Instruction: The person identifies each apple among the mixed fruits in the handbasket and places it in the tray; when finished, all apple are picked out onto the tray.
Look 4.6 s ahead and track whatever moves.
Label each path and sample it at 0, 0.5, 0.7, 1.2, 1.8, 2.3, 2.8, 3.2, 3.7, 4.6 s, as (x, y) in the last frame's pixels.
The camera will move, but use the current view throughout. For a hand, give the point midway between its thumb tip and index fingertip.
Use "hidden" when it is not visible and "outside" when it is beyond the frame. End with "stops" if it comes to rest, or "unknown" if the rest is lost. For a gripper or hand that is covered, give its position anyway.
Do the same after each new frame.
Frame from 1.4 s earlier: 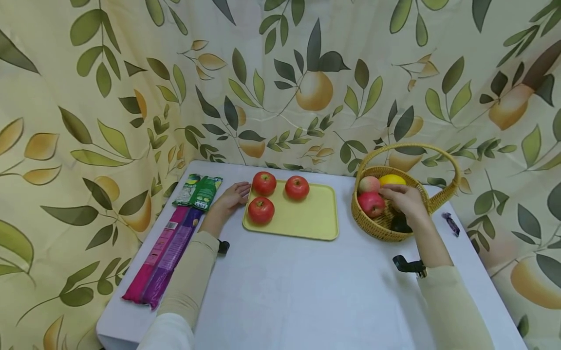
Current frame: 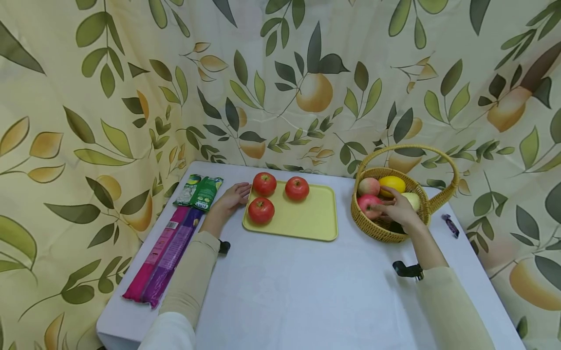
pink apple: (370, 206) (369, 205) (370, 203) (376, 200) (370, 195) (353, 194) (331, 195) (321, 194) (314, 197) (301, 208)
right hand: (386, 195) (388, 194) (391, 192) (399, 190) (395, 186) (375, 184) (354, 185) (343, 186) (333, 189) (320, 200)

